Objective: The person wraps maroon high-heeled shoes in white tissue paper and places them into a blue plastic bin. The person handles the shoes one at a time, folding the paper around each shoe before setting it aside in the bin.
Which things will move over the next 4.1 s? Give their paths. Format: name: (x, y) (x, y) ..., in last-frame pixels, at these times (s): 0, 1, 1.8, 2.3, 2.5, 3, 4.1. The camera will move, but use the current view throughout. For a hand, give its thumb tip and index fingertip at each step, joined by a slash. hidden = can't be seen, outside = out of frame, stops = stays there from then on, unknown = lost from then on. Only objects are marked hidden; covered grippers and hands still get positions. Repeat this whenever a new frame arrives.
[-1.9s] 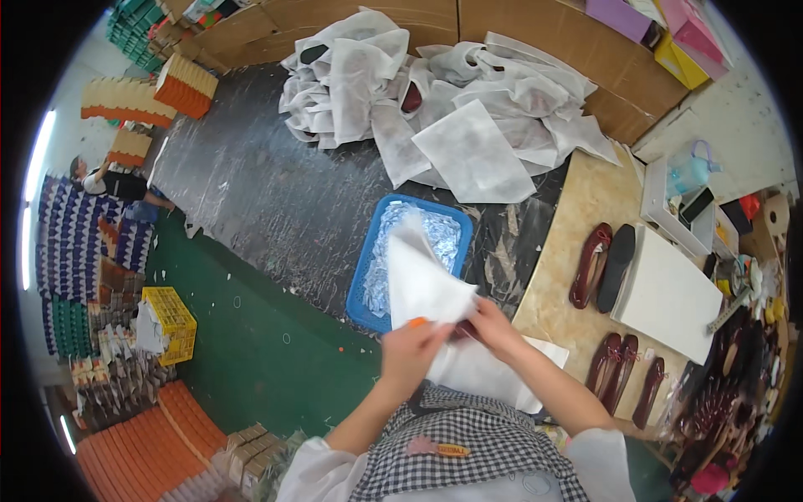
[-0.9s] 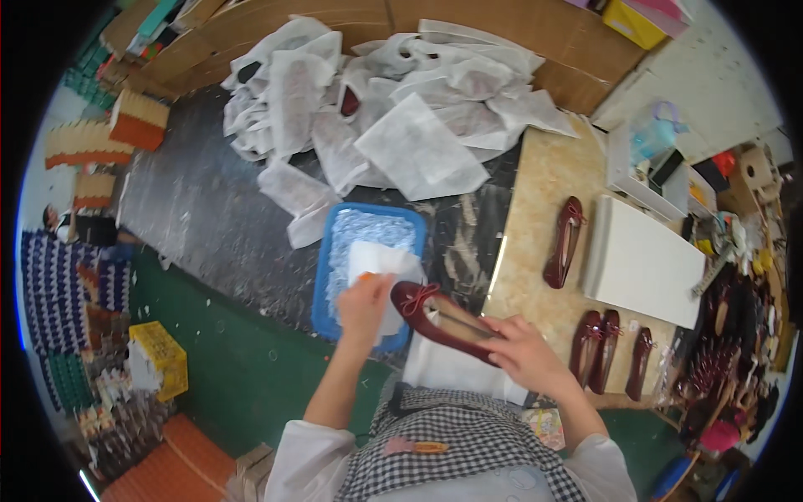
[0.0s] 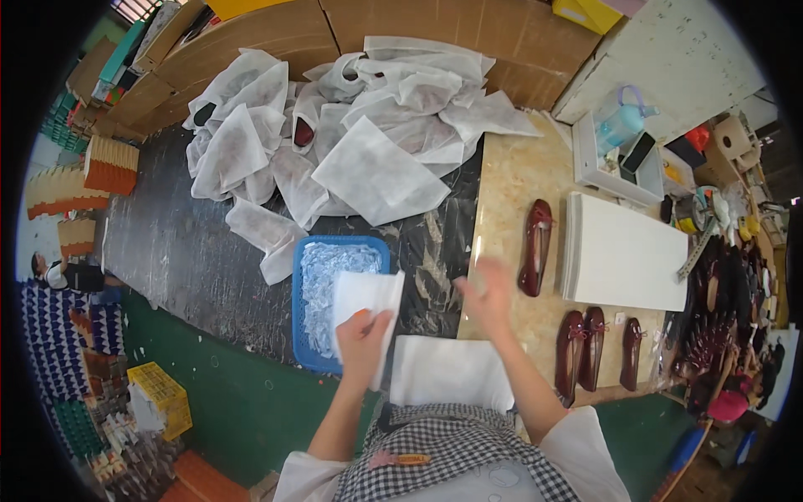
maroon bow shoe: (536, 247) (457, 361) hidden hidden hidden hidden hidden
maroon bow shoe: (568, 356) (568, 356) (568, 348) (474, 399) (277, 229) hidden hidden
white fabric shoe bag: (368, 314) (388, 298) (426, 83) stops
white fabric shoe bag: hidden (461, 381) (470, 349) (437, 356) (276, 183) hidden hidden
white fabric shoe bag: hidden hidden (491, 378) (491, 378) (346, 387) (413, 328) hidden
white fabric shoe bag: hidden hidden hidden hidden (482, 374) (482, 374) (435, 337)
left hand: (388, 312)/(383, 326) (418, 324)/(402, 333) (479, 360)/(467, 364) (451, 399)/(445, 402) (305, 398)/(316, 399) (450, 350)/(446, 357) (453, 311)/(439, 327)
right hand: (461, 291)/(474, 270) (475, 373)/(466, 345) (556, 379)/(574, 360) (461, 385)/(455, 359) (329, 362)/(326, 324) (569, 362)/(591, 345) (496, 361)/(502, 352)

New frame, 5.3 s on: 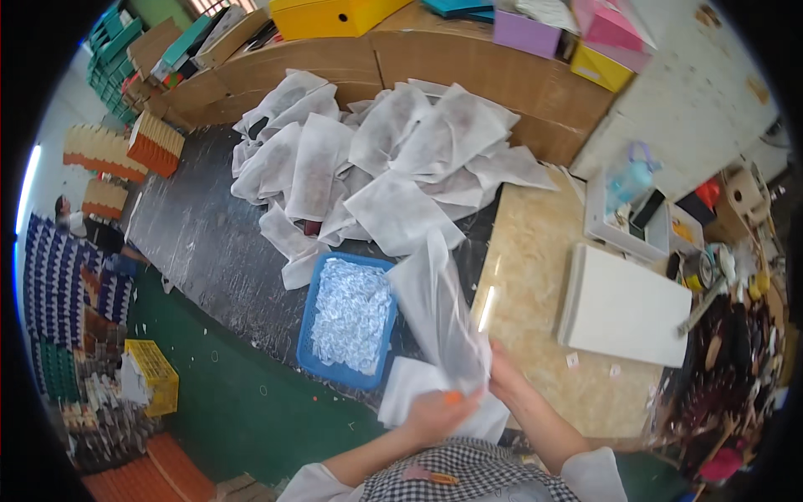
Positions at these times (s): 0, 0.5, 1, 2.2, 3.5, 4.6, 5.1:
white fabric shoe bag: (439, 311) (444, 121) (444, 121) hidden hidden hidden hidden
flat white fabric bag: (399, 213) (402, 224) (451, 387) hidden (457, 342) stops
white tissue paper sheet: hidden hidden hidden (637, 308) (637, 308) (660, 398) (627, 401)
left hand: (459, 392)/(468, 379) (421, 259)/(417, 255) (451, 396)/(437, 393) unknown
right hand: (468, 337)/(459, 330) (454, 330)/(448, 316) (495, 452)/(499, 440) (715, 396)/(730, 392) (615, 429)/(619, 424) (636, 414)/(641, 401) (625, 393)/(636, 376)

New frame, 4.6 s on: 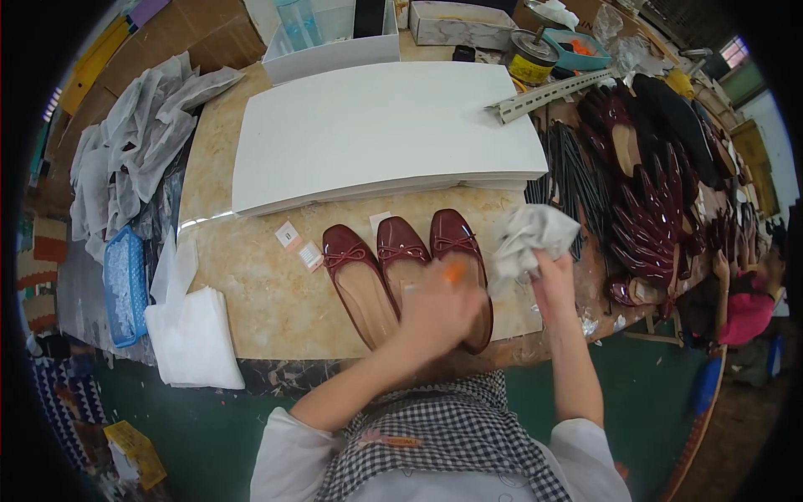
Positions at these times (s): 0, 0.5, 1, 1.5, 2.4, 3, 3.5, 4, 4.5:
maroon bow shoe: (404, 266) (404, 266) (404, 266) (404, 266) (398, 281) (362, 285) stops
white tissue paper sheet: (532, 238) (462, 270) (458, 258) stops
white tissue paper sheet: (389, 132) (389, 132) (385, 126) (386, 171) (406, 308) (398, 269) stops
white tissue paper sheet: hidden hidden hidden hidden (369, 132) (379, 130) (434, 288) (390, 272) (356, 275)
left hand: (465, 288)/(462, 260) (489, 351)/(477, 321) (413, 160)/(404, 121) (443, 241)/(446, 223) (458, 338)/(442, 312) (400, 166)/(376, 141) (450, 346)/(449, 331) (380, 311)/(377, 297) (415, 346)/(405, 337)
right hand: (494, 287)/(492, 258) (460, 258)/(467, 224) (499, 281)/(515, 236) (512, 267)/(510, 232) (427, 283)/(414, 265) (431, 271)/(430, 236) (456, 287)/(448, 265) (394, 289)/(381, 249) (358, 274)/(351, 237)

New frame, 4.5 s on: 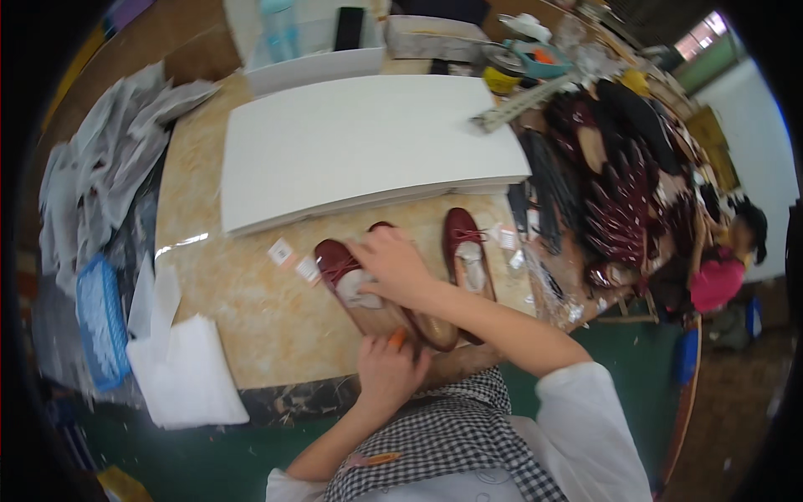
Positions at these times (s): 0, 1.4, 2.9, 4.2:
maroon bow shoe: (361, 296) (358, 264) (283, 304) (283, 304)
maroon bow shoe: (418, 301) (418, 301) (390, 270) (324, 294)
maroon bow shoe: (468, 270) (468, 270) (468, 270) (397, 270)
white tissue paper sheet: (469, 259) (469, 259) (469, 259) (403, 251)
white tissue paper sheet: (415, 274) (415, 274) (389, 264) (330, 279)
white tissue paper sheet: (358, 287) (355, 245) (285, 274) (285, 274)
black plastic shoe stick: hidden (388, 260) (276, 316) (276, 316)
black plastic shoe stick: hidden hidden (411, 265) (317, 306)
left hand: (423, 351)/(411, 344) (355, 318)/(344, 263) (384, 305)/(375, 269) (390, 298)/(372, 264)
right hand: (357, 287)/(348, 250) (426, 292)/(414, 273) (442, 295)/(427, 275) (452, 312)/(437, 292)

